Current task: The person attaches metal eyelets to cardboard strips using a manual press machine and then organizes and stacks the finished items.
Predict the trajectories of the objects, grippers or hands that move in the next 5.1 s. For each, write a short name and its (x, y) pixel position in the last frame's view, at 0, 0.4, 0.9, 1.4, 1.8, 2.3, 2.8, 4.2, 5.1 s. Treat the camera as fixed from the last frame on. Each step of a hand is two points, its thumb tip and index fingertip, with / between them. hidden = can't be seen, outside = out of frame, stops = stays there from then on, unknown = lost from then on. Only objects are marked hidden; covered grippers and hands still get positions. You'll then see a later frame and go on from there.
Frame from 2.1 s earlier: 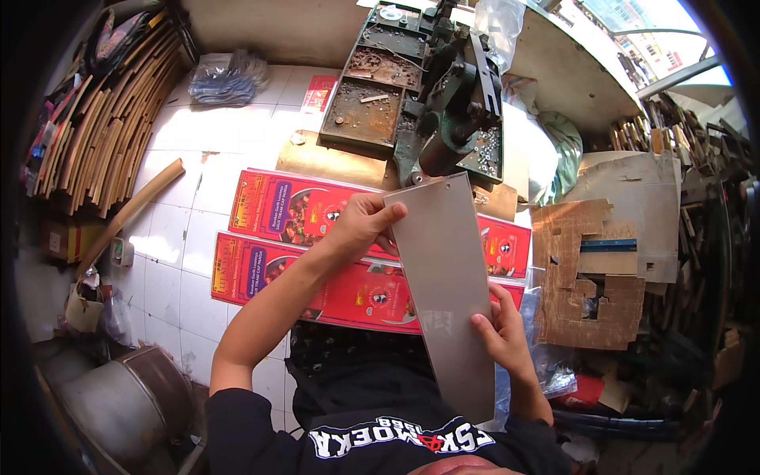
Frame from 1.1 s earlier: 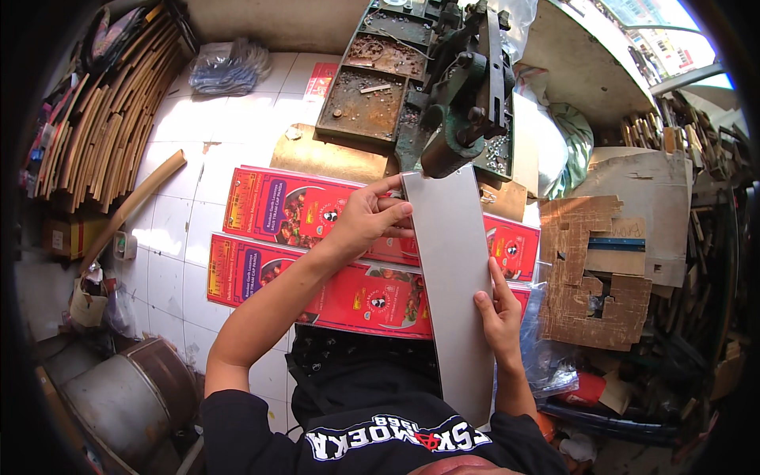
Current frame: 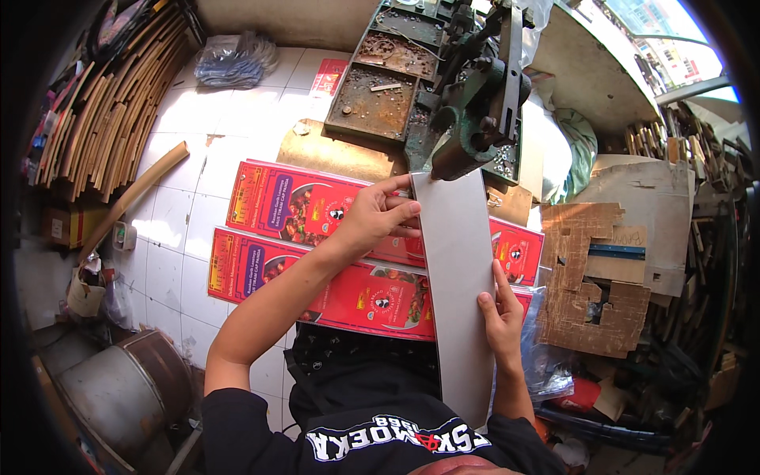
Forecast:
red printed cardboard strip with grey back: (462, 285) (461, 285) (459, 284) (459, 284) (459, 283) (457, 284) (454, 305) (450, 295) (448, 339)
left hand: (418, 205)/(419, 177) (417, 205)/(412, 169) (416, 205)/(412, 167) (416, 205)/(412, 167) (417, 205)/(411, 168) (414, 205)/(409, 168) (420, 217)/(422, 193) (379, 201)/(401, 196) (373, 241)/(374, 226)
right hand: (482, 295)/(495, 263) (482, 295)/(494, 263) (480, 293)/(493, 262) (480, 293)/(492, 263) (480, 292)/(492, 262) (480, 291)/(493, 260) (500, 337)/(463, 334) (458, 306)/(489, 279) (455, 344)/(492, 326)

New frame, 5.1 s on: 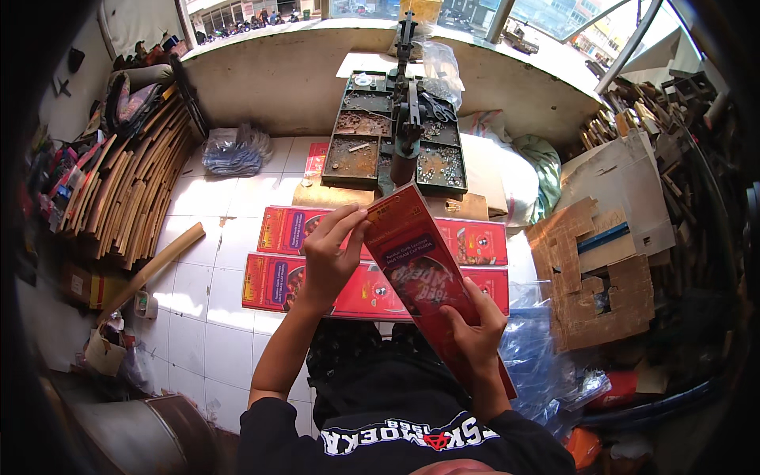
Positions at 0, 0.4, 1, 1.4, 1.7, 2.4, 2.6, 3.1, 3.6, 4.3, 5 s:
red printed cardboard strip with grey back: (432, 291) (408, 320) (397, 331) (392, 320) (394, 305) (382, 299) (383, 300) (379, 299) (382, 296) (385, 296) (411, 261)
left hand: (363, 224)/(362, 212) (322, 272)/(318, 267) (299, 290)/(297, 290) (297, 297)/(291, 298) (309, 276)/(305, 271) (320, 252)/(314, 241) (319, 252)/(314, 246) (316, 254)/(309, 249) (318, 251)/(313, 242) (325, 249)/(320, 243) (374, 204)/(363, 195)
right hand: (445, 308)/(466, 278) (423, 339)/(437, 311) (411, 344)/(417, 316) (416, 340)/(424, 308) (416, 331)/(423, 297) (405, 328)/(410, 295) (405, 326)/(410, 293) (400, 324)/(404, 291) (403, 324)/(409, 290) (408, 323)/(413, 290) (433, 304)/(454, 271)

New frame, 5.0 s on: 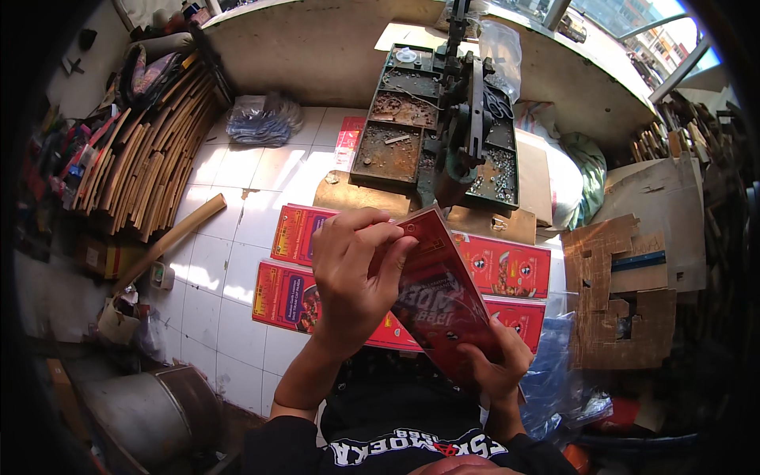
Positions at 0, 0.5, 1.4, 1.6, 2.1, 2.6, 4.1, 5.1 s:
red printed cardboard strip with grey back: (444, 311) (451, 313) (433, 317) (433, 318) (441, 316) (439, 338) (441, 339) (445, 334)
left hand: (408, 242)/(395, 233) (419, 241)/(410, 233) (385, 247)/(388, 223) (382, 251)/(386, 229) (384, 253)/(384, 232) (379, 302)/(377, 275) (369, 292)/(374, 285) (379, 285)/(376, 275)
right hand: (460, 346)/(490, 319) (463, 347)/(496, 321) (457, 349)/(482, 319) (460, 348)/(482, 319) (464, 346)/(485, 318) (469, 361)/(483, 335) (466, 359)/(477, 334) (468, 355)/(481, 329)

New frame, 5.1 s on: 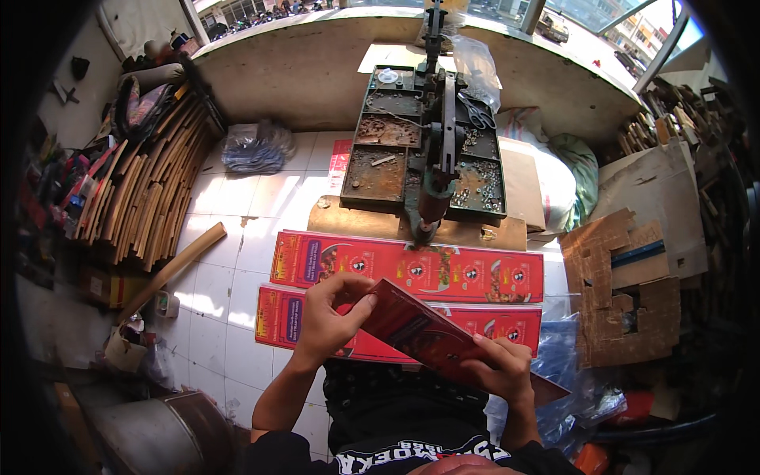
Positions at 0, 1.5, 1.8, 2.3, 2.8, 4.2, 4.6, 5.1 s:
red printed cardboard strip with grey back: (439, 344) (429, 339) (428, 339) (436, 330) (442, 324) (459, 312) (464, 312) (465, 314)
left hand: (372, 301)/(368, 292) (371, 279)/(367, 269) (368, 280)/(367, 270) (382, 264)/(380, 255) (390, 260)/(390, 251) (344, 259)/(343, 245) (373, 251)/(368, 227) (384, 261)/(391, 244)
right hand: (466, 363)/(475, 337) (451, 361)/(463, 334) (452, 359)/(463, 333) (456, 356)/(473, 328) (461, 353)/(483, 329) (479, 341)/(498, 305) (483, 338)/(505, 302) (484, 344)/(513, 314)

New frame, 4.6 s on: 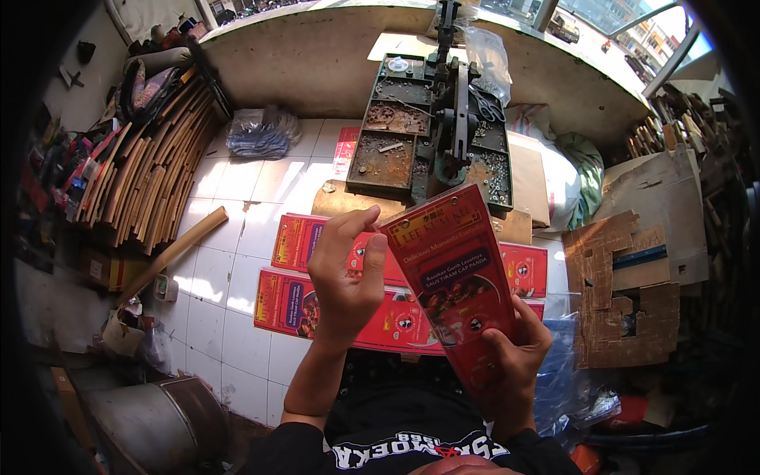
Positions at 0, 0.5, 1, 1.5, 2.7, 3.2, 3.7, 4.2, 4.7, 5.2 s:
red printed cardboard strip with grey back: (467, 303) (469, 305) (465, 313) (467, 318) (460, 319) (463, 324) (466, 325) (460, 323) (446, 314) (428, 313)
left hand: (378, 236)/(374, 211) (389, 247)/(398, 230) (383, 255)/(392, 238) (390, 255)/(393, 244) (382, 264)/(385, 254) (385, 270)/(386, 262) (394, 269)/(395, 259) (388, 269)/(386, 257) (368, 262)/(364, 252) (341, 265)/(333, 259)
right hand: (485, 330)/(508, 295) (486, 336)/(516, 308) (479, 344)/(508, 316) (480, 347)/(509, 321) (477, 346)/(502, 319) (480, 349)/(503, 322) (484, 347)/(508, 317) (485, 343)/(507, 310) (476, 337)/(500, 305) (468, 336)/(493, 300)

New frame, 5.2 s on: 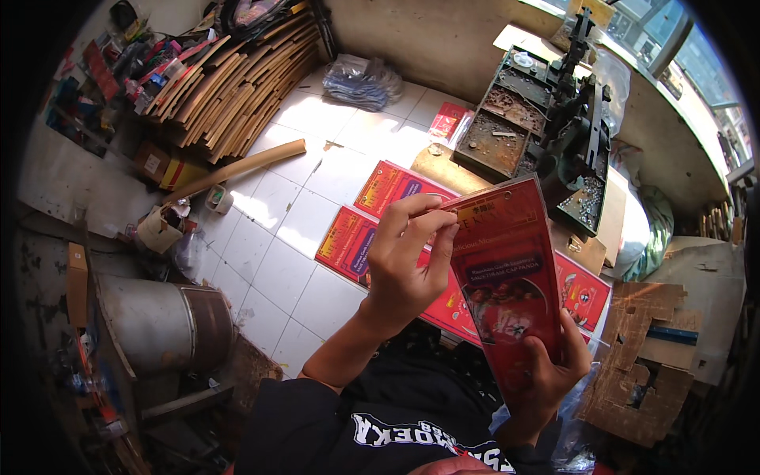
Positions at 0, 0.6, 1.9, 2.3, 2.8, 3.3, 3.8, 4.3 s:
red printed cardboard strip with grey back: (508, 303) (495, 302) (493, 301) (489, 299) (482, 295) (475, 295) stops
left hand: (450, 225)/(448, 216) (420, 228)/(409, 201) (422, 235)/(408, 205) (415, 239)/(407, 212) (404, 234)/(400, 206) (390, 231)/(389, 200) (385, 232)/(388, 207) (394, 247)/(393, 214)
right hand: (525, 340)/(561, 313) (517, 339)/(552, 309) (513, 340)/(550, 309) (511, 340)/(548, 305) (508, 337)/(544, 302) (504, 334)/(537, 299) (503, 333)/(533, 299) (505, 340)/(537, 301)

